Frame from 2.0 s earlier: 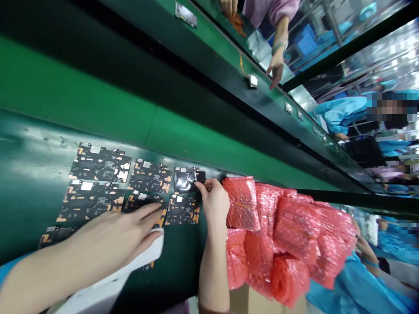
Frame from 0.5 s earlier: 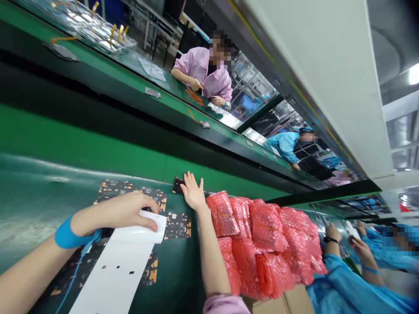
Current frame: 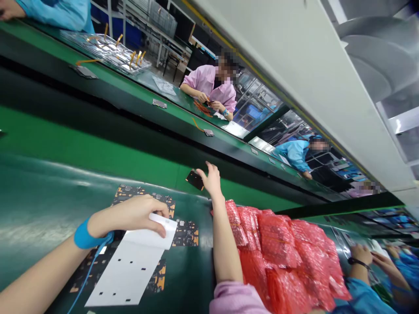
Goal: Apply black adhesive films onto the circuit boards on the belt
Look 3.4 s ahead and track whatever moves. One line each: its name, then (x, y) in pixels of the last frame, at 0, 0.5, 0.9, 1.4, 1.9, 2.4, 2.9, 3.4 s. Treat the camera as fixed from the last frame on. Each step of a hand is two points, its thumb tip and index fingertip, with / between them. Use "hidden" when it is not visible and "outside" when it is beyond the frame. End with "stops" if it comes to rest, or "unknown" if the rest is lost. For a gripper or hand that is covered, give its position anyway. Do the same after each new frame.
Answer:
white backing sheet: (131, 262) (170, 208) (160, 216) (168, 213) (166, 226) (169, 232) (168, 237) (169, 228)
black adhesive film: hidden hidden (169, 201) (174, 189) (169, 194) (180, 219) (181, 219) (172, 201)
left hand: (163, 235)/(161, 226) (161, 209)/(172, 196) (156, 200)/(167, 193) (153, 184)/(158, 182) (162, 203)/(163, 176) (160, 209)/(169, 210) (167, 209)/(168, 215) (168, 197)/(161, 205)
right hand: (194, 171)/(194, 169) (187, 211)/(176, 208) (189, 213)/(195, 197) (200, 203)/(198, 205) (184, 201)/(183, 208) (192, 212)/(192, 213) (195, 214)/(194, 212) (189, 215)/(185, 208)

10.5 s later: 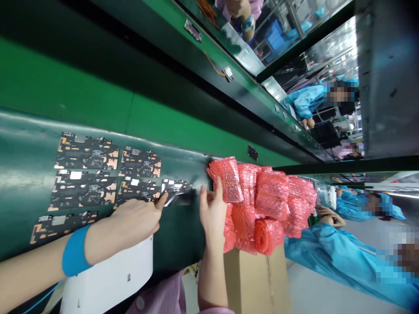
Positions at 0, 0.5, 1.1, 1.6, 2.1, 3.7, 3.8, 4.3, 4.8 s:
black circuit board: (177, 192) (177, 192) (177, 192) (177, 192) (175, 191) (199, 186) (196, 148) hidden hidden
white backing sheet: (111, 277) (111, 271) (109, 272) (110, 269) (113, 264) (128, 234) (129, 218) (124, 180) (131, 228)
black adhesive film: (178, 194) (176, 192) (176, 192) (176, 192) (175, 190) (198, 186) (196, 148) hidden hidden
left hand: (146, 218)/(165, 195) (147, 215)/(163, 194) (148, 215)/(164, 195) (149, 215)/(165, 194) (150, 217)/(166, 194) (159, 176)/(161, 156) (150, 153)/(152, 144) (110, 140)/(120, 155) (115, 192)/(123, 148)
right hand: (208, 188)/(220, 178) (208, 196)/(205, 182) (166, 214)/(177, 191) (173, 205)/(182, 187) (184, 191)/(190, 179) (222, 165)/(205, 166) (222, 132)/(203, 135) (142, 179)/(140, 187) (140, 204)/(166, 146)

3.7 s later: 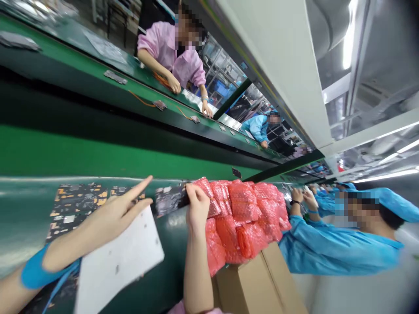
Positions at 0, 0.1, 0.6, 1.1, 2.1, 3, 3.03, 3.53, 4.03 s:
black circuit board: (172, 199) (170, 176) (169, 162) stops
white backing sheet: (121, 257) (121, 243) (120, 205) (127, 228) (123, 240) (127, 200) (126, 202) (126, 203) (32, 292)
black adhesive film: (172, 200) (170, 176) (169, 162) stops
black adhesive film: hidden hidden hidden (131, 202) (126, 224) (129, 204) (128, 204) (158, 220) (165, 202)
left hand: (144, 201)/(145, 188) (136, 185)/(137, 180) (114, 179)/(115, 190) (118, 205)/(120, 183) (126, 214)/(125, 215) (112, 191)/(127, 170) (107, 187)/(127, 170) (117, 183)/(116, 176) (103, 209)/(116, 182)
right hand: (189, 184)/(181, 189) (187, 162)/(177, 166) (132, 201)/(131, 210) (132, 213)/(145, 175) (142, 210)/(140, 225) (157, 199)/(149, 200) (157, 198)/(148, 200) (185, 222)/(174, 230) (193, 204)/(189, 203)

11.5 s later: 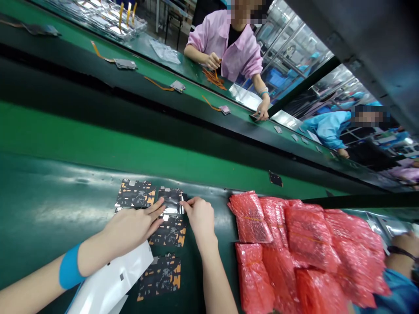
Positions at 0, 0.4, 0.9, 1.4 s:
black circuit board: (172, 201) (172, 201) (166, 204) (183, 177)
white backing sheet: (113, 279) (116, 275) (109, 267) (94, 277)
black adhesive film: (172, 202) (169, 202) (166, 204) (183, 177)
left hand: (157, 218)/(162, 207) (157, 218)/(164, 206) (154, 201)/(162, 189) (132, 198)/(142, 177)
right hand: (183, 202)/(185, 207) (166, 216)/(174, 198) (174, 207)/(181, 196) (151, 215)/(149, 209)

